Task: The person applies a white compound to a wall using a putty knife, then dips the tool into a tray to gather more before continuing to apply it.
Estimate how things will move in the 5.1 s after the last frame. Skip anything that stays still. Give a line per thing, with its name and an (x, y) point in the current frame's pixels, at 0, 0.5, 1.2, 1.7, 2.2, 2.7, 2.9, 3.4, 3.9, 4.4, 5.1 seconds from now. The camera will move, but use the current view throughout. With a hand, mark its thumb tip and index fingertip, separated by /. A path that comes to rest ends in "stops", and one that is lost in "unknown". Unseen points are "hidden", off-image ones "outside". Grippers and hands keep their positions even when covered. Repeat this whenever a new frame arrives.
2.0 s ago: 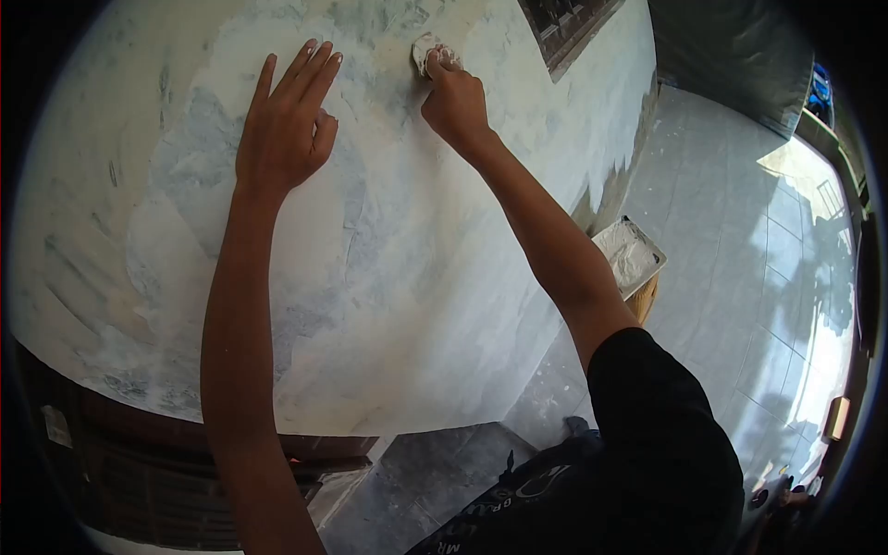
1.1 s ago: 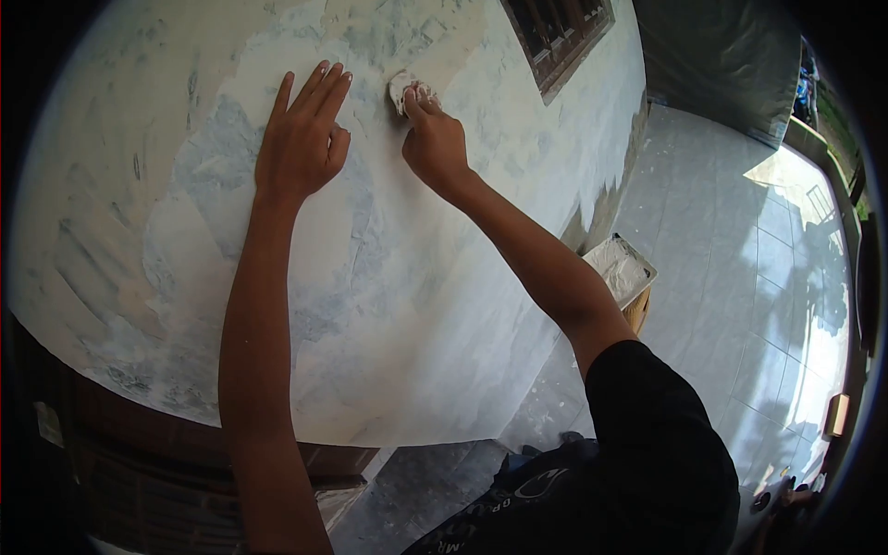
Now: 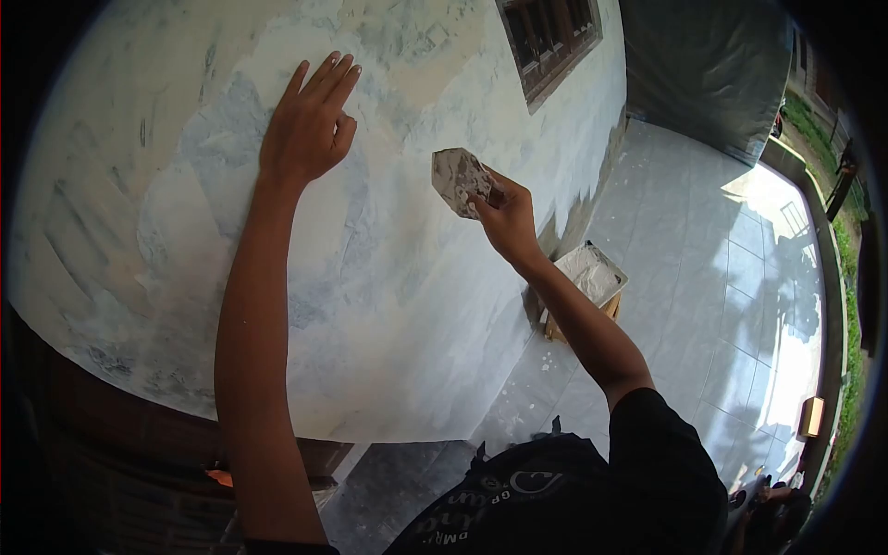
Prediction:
plaster-smeared flat putty scraper: (463, 182) (489, 147) (492, 47) (493, 56) (473, 89) (453, 118) (488, 51) (463, 108) (431, 157) (420, 169) (439, 168)
left hand: (330, 111)/(354, 65) (349, 117)/(367, 68) (362, 87)/(369, 36) stops
right hand: (471, 195)/(470, 163) (495, 158)/(493, 139) (496, 55)/(491, 38) (498, 70)/(492, 47) (485, 104)/(472, 75) (468, 134)/(453, 104) (497, 64)/(488, 43) (479, 125)/(464, 98) (454, 177)/(432, 144) (447, 191)/(425, 158) (462, 188)/(438, 157)

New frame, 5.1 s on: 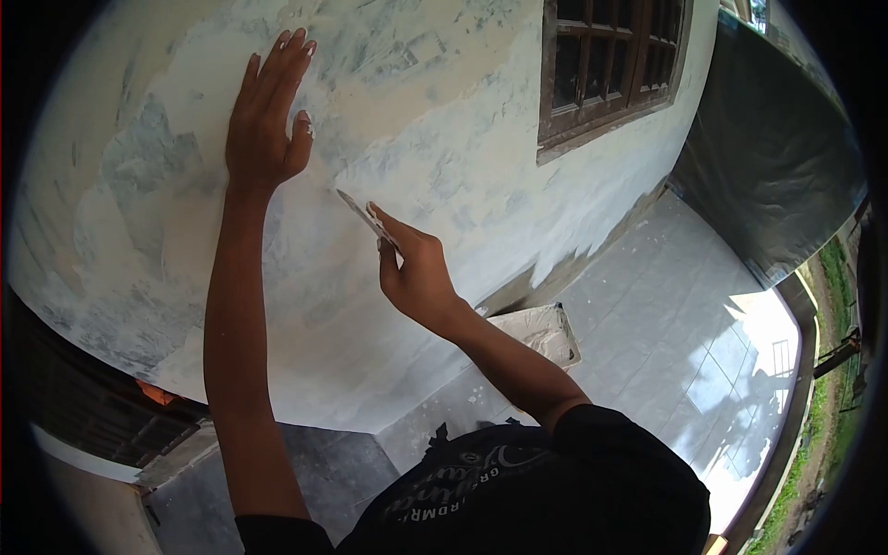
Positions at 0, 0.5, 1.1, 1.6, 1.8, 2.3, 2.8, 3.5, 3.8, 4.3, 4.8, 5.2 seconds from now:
plaster-smeared flat putty scraper: (369, 219) (364, 131) (344, 125) (506, 64) (435, 93) (514, 77) (398, 201) (394, 178) (464, 73) (475, 117) (304, 264) (499, 68)
left hand: (293, 110)/(313, 44) (252, 110)/(264, 46) (231, 137)/(245, 69) (230, 137)/(245, 68) (233, 132)/(249, 67) (233, 136)/(250, 70) stops
right hand: (387, 249)/(372, 206) (385, 169)/(373, 126) (358, 166)/(349, 122) (502, 89)/(504, 57) (434, 125)/(440, 92) (511, 95)/(516, 69) (411, 223)/(402, 191) (406, 205)/(400, 168) (463, 100)/(468, 71) (478, 140)/(484, 109) (334, 293)/(305, 251) (493, 88)/(499, 62)

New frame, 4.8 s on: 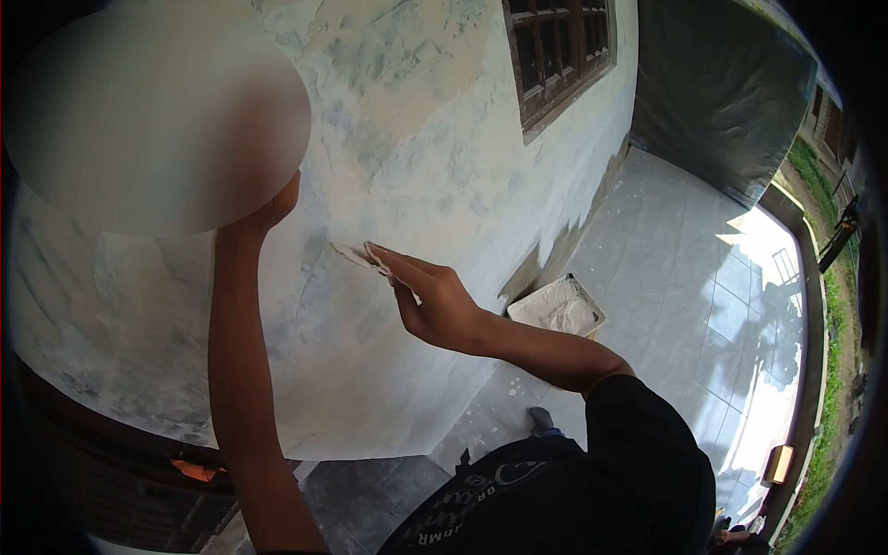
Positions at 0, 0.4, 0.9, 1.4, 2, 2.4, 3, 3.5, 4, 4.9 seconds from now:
plaster-smeared flat putty scraper: (365, 259) (485, 63) (431, 156) (337, 257) (338, 248) (466, 69) (488, 75) (433, 148) (368, 257) (478, 87)
right hand: (398, 282)/(367, 243) (485, 81)/(482, 59) (445, 185)/(437, 147) (377, 280)/(347, 254) (372, 282)/(344, 248) (469, 92)/(468, 65) (484, 92)/(486, 68) (445, 176)/(438, 139) (399, 282)/(375, 251) (476, 104)/(479, 75)

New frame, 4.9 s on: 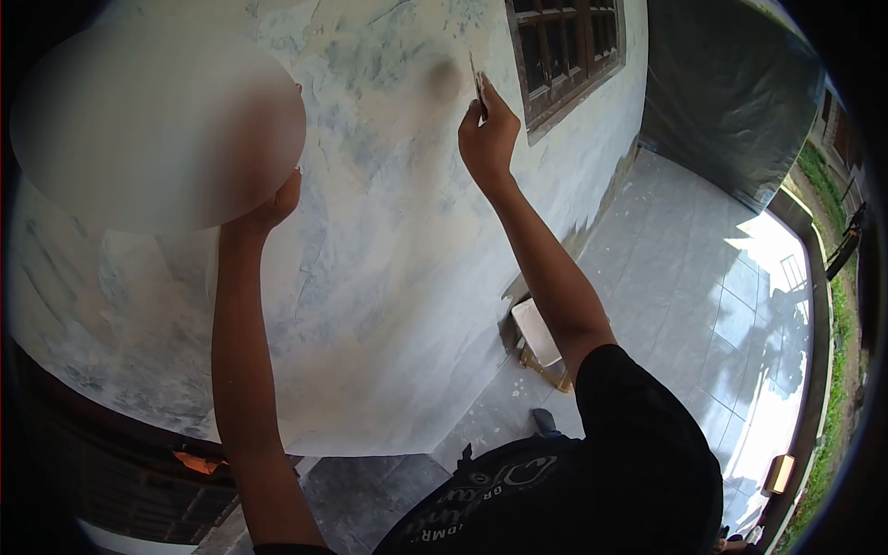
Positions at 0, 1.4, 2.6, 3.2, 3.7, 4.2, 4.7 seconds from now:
plaster-smeared flat putty scraper: (479, 87) (417, 62) (461, 61) (472, 70) (440, 130) (390, 217) (347, 183)
right hand: (477, 105)/(480, 76) (423, 85)/(419, 57) (461, 87)/(460, 58) (473, 89)/(472, 61) (449, 157)/(444, 121) (415, 241)/(397, 203) (379, 223)/(354, 183)

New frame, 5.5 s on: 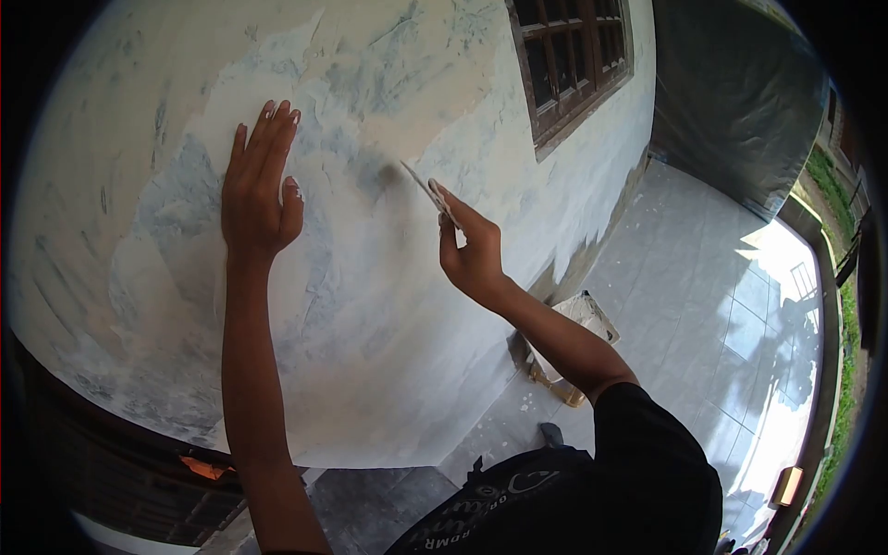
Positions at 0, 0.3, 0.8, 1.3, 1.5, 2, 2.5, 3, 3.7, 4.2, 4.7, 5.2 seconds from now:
plaster-smeared flat putty scraper: (430, 193) (443, 77) (472, 83) (461, 252) (531, 222) (625, 224) (621, 273) (611, 292) (610, 323) (599, 323) (593, 329) (587, 338)
left hand: (283, 178)/(294, 113) (282, 180)/(295, 113) (285, 179)/(298, 111) (332, 199)/(338, 134) (395, 211)/(399, 150) (545, 227)/(535, 184) (567, 288)/(555, 256) (560, 298)/(554, 282) (569, 322)/(564, 313) (568, 327)/(564, 319) (569, 337)/(566, 329) (565, 342)/(562, 334)
right hand: (446, 222)/(435, 185) (448, 111)/(441, 75) (473, 104)/(471, 75) (470, 275)/(464, 243) (539, 243)/(544, 209) (630, 240)/(634, 216) (628, 282)/(630, 268) (616, 298)/(618, 290) (616, 325)/(617, 323) (603, 324)/(605, 323) (598, 331)/(601, 323) (593, 340)/(595, 339)

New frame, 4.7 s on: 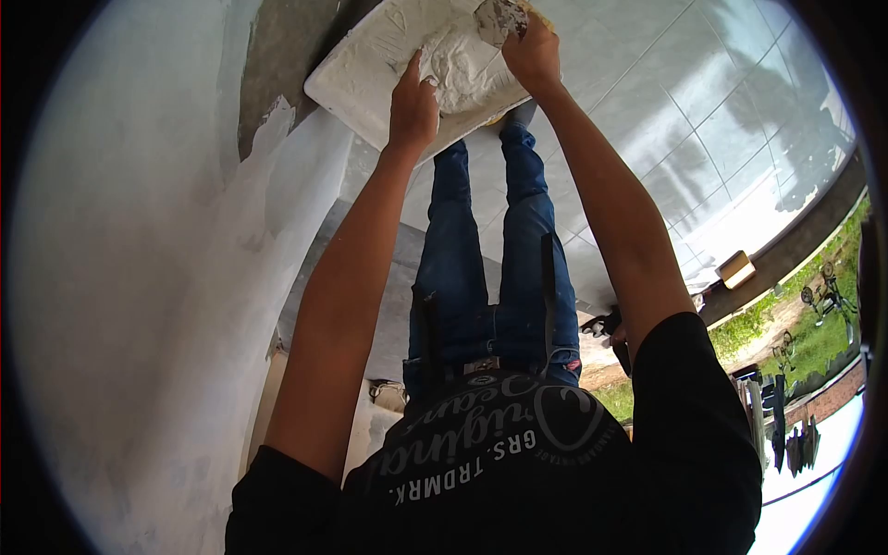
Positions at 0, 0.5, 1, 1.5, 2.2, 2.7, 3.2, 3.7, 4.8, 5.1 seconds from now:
plaster-smeared flat putty scraper: (501, 21) (487, 37) (496, 27) (493, 27) (489, 32) (502, 56) (507, 61) (507, 57) (543, 92) (545, 157)
left hand: (428, 82)/(421, 49) (420, 95)/(414, 61) (415, 100)/(408, 67) (420, 107)/(415, 73) (418, 107)/(415, 76) (416, 113)/(407, 82) (408, 114)/(399, 78) (402, 158)/(385, 116) (323, 275)/(263, 179) (287, 393)/(199, 276)
right hand: (514, 29)/(523, 9) (502, 45)/(509, 36) (505, 36)/(518, 28) (505, 29)/(511, 11) (503, 33)/(508, 17) (511, 65)/(513, 60) (514, 68)/(513, 54) (522, 70)/(526, 49) (562, 118)/(544, 64) (573, 203)/(556, 124)

